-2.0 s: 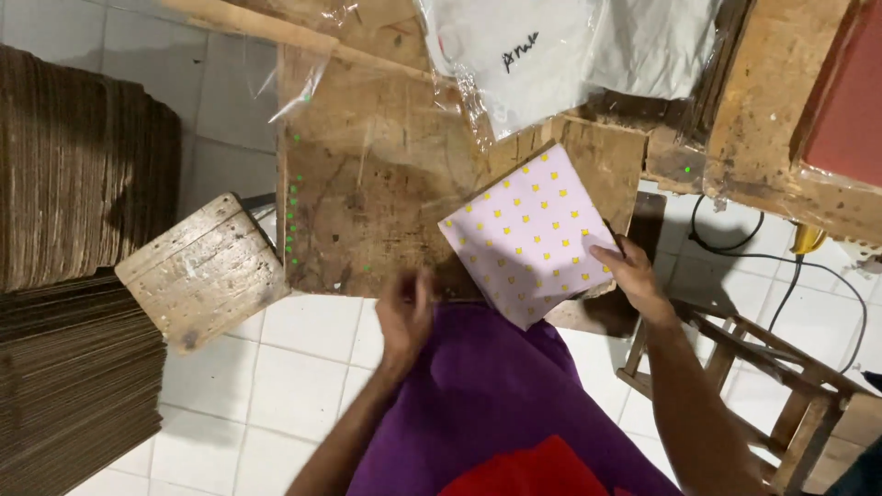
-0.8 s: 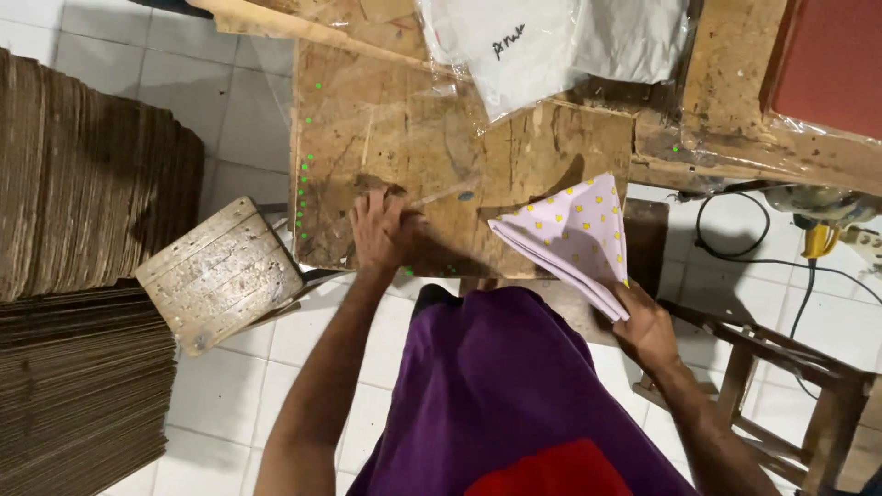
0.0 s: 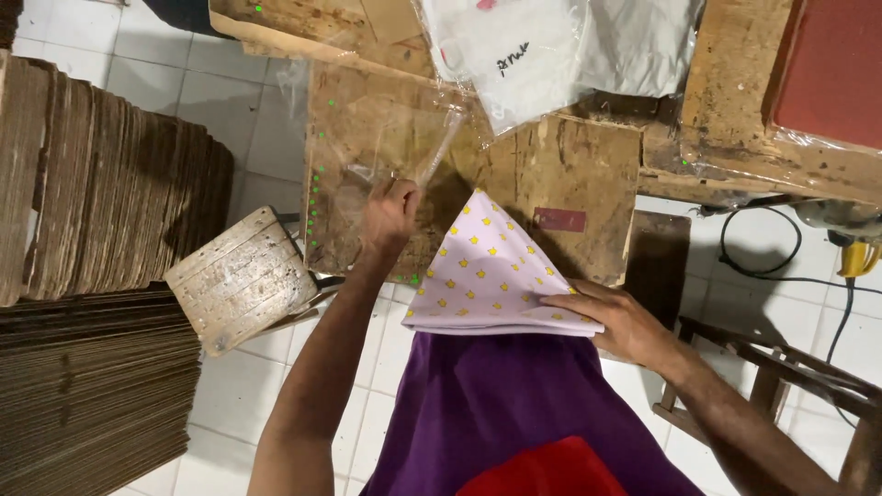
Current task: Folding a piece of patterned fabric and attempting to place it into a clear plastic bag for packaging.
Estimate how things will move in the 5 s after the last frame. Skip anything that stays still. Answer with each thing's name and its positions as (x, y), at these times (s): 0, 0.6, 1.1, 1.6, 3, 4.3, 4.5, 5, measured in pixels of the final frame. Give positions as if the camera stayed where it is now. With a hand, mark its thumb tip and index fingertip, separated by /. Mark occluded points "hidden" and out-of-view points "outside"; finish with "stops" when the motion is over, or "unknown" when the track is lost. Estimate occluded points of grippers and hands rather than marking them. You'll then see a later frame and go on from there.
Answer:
folded pink fabric with yellow pattern: (489, 276) (534, 264) (481, 265) (480, 246) (467, 228) (445, 216) (447, 214) (453, 226)
clear plastic bag: (379, 131) (398, 151) (392, 165) (383, 178) (391, 160) (370, 163) (353, 166) (361, 173)
left hand: (413, 190)/(412, 186) (429, 206)/(424, 206) (431, 199)/(425, 199) (428, 218)/(427, 217) (491, 252)/(486, 215) (395, 238)/(399, 221) (416, 226)/(418, 203) (412, 173)/(408, 178)
right hand: (567, 324)/(546, 297) (611, 326)/(587, 295) (578, 300)/(539, 282) (575, 270)/(542, 257) (521, 282)/(504, 257) (514, 267)/(498, 253) (515, 267)/(503, 255) (514, 274)/(497, 258)

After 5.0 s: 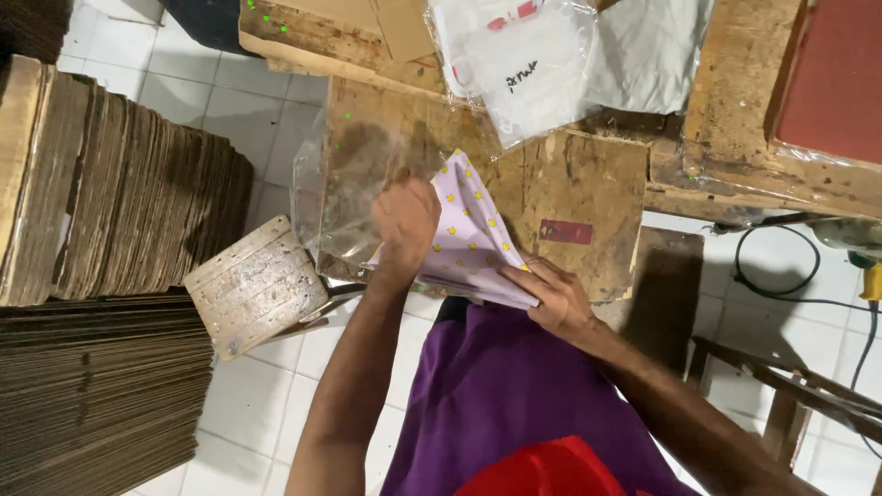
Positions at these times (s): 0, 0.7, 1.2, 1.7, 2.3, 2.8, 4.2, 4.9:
folded pink fabric with yellow pattern: (462, 237) (461, 240) (462, 224) (476, 200) (473, 198) (458, 210) (431, 215) (435, 221)
clear plastic bag: (375, 186) (377, 202) (405, 184) (457, 176) (453, 186) (445, 195) (431, 213) (440, 219)
left hand: (424, 186)/(420, 190) (442, 228)/(450, 216) (459, 253)/(461, 236) (450, 245)/(449, 246) (480, 270)/(495, 255) (484, 264)/(497, 247) (444, 284)/(442, 255) (456, 238)/(459, 211)
right hand: (520, 285)/(504, 269) (530, 290)/(511, 271) (519, 287)/(514, 268) (530, 262)/(519, 240) (521, 275)/(511, 246) (509, 273)/(500, 246) (452, 306)/(439, 284) (519, 228)/(523, 209)

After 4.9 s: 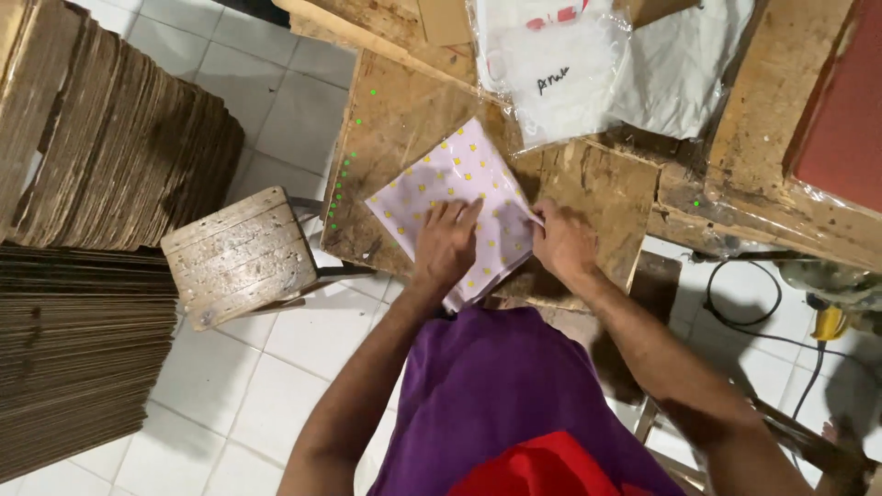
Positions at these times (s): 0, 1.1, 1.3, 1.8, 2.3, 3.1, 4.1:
folded pink fabric with yellow pattern: (452, 209) (506, 170) (474, 184) (444, 142) (433, 184) (506, 284) (435, 181)
clear plastic bag: (452, 209) (507, 153) (480, 171) (455, 158) (437, 195) (531, 257) (438, 194)
left hand: (474, 229)/(482, 202) (382, 159)/(377, 152) (356, 177)/(347, 166) (333, 213)/(327, 213) (340, 249)/(333, 225) (376, 199)/(377, 151) (337, 250)/(337, 226)
right hand: (532, 229)/(538, 210) (663, 113)/(677, 104) (641, 118)/(656, 114) (560, 245)/(563, 242) (481, 252)/(500, 253) (612, 371)/(701, 287) (492, 264)/(498, 253)

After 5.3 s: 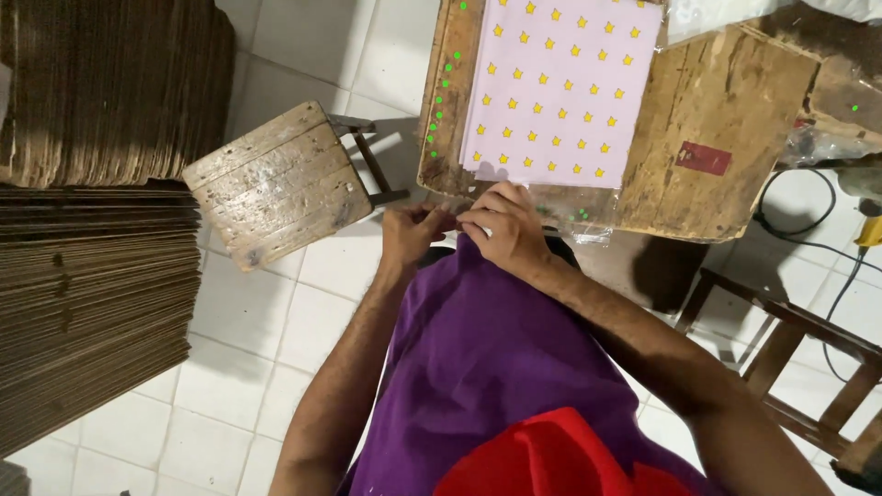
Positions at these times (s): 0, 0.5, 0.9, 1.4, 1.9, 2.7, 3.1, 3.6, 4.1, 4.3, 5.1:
thin adhesive backing strip: hidden hidden (672, 336) (768, 355) hidden hidden hidden hidden hidden hidden hidden
left hand: (451, 204)/(447, 209) (447, 206)/(450, 213) (446, 204)/(449, 215) (446, 185)/(458, 175) (450, 173)/(469, 165) (566, 71)/(563, 13) (570, 57)/outside (577, 47)/outside (570, 50)/outside (575, 54)/outside (490, 111)/(486, 61)
right hand: (463, 221)/(465, 220) (458, 222)/(457, 220) (672, 352)/(672, 337) (628, 213)/(633, 209) (646, 190)/(640, 176) (585, 76)/(606, 30) (568, 68)/(590, 14) (582, 59)/outside (567, 60)/outside (580, 82)/(624, 17) (659, 154)/(661, 138)

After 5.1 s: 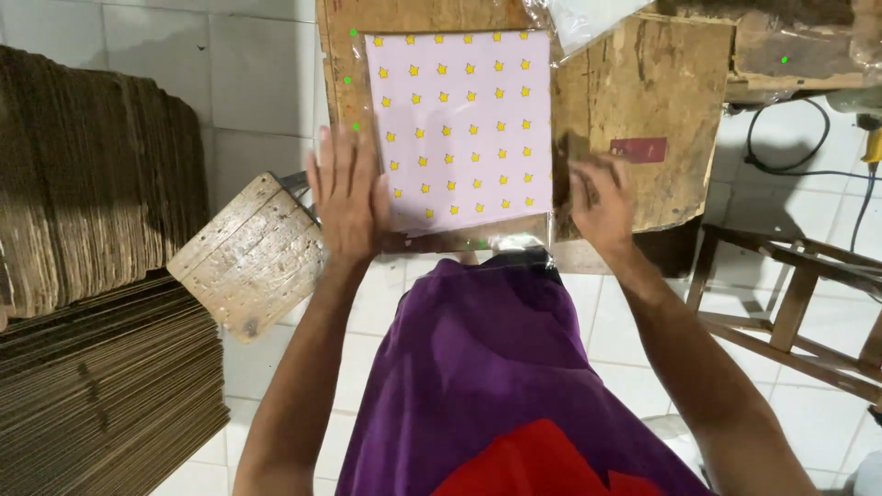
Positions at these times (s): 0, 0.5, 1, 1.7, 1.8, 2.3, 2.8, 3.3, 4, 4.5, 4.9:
left hand: (391, 179)/(372, 137) (372, 259)/(388, 242) (379, 260)/(386, 260) (381, 261)/(388, 266) (384, 261)/(389, 265) (383, 264)/(387, 267) (381, 262)/(387, 265) (382, 249)/(386, 250) (373, 201)/(373, 211) (393, 202)/(373, 191) (455, 211)/(411, 164)
right hand: (572, 173)/(569, 159) (555, 217)/(555, 218) (556, 222)/(553, 223) (556, 223)/(552, 223) (552, 226)/(549, 224) (545, 236)/(543, 231) (549, 234)/(545, 231) (563, 229)/(554, 230) (556, 200)/(551, 215) (541, 199)/(554, 183) (504, 230)/(518, 183)

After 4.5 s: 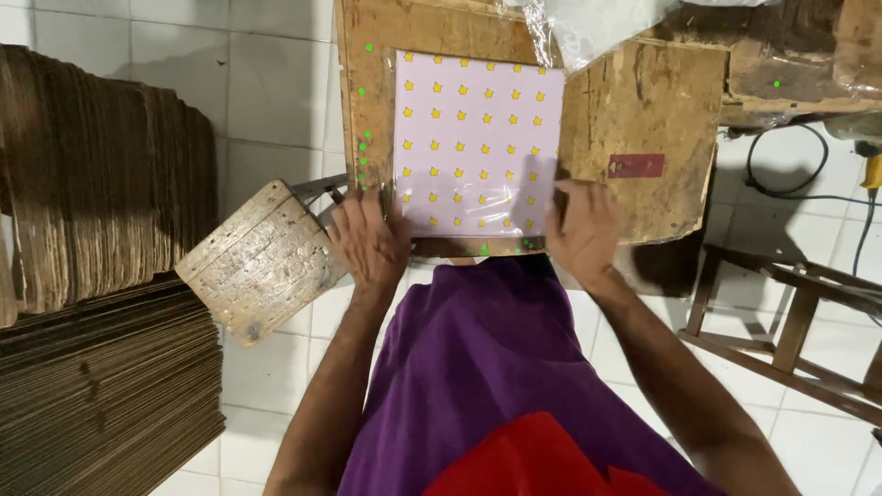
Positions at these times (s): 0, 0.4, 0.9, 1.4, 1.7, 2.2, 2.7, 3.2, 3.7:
folded pink fabric with yellow pattern: (477, 145) (477, 145) (481, 150) (630, 104) (481, 111) (442, 102) (442, 102) (453, 124) outside
clear plastic bag: (477, 145) (477, 145) (479, 149) (610, 106) (477, 113) (442, 102) (442, 102) (453, 124) outside
left hand: (401, 203)/(383, 192) (460, 213)/(420, 168) (488, 232)/(451, 179) (559, 137)/(545, 118) (391, 69)/(362, 73) (444, 101)/(414, 53) (451, 101)/(415, 57) (414, 192)/(358, 177) (325, 321)/(305, 337)
right hand: (544, 204)/(556, 189) (508, 234)/(521, 189) (545, 213)/(562, 193) (643, 147)/(612, 149) (574, 135)/(578, 116) (449, 111)/(444, 55) (458, 115)/(449, 60) (521, 136)/(530, 108) outside

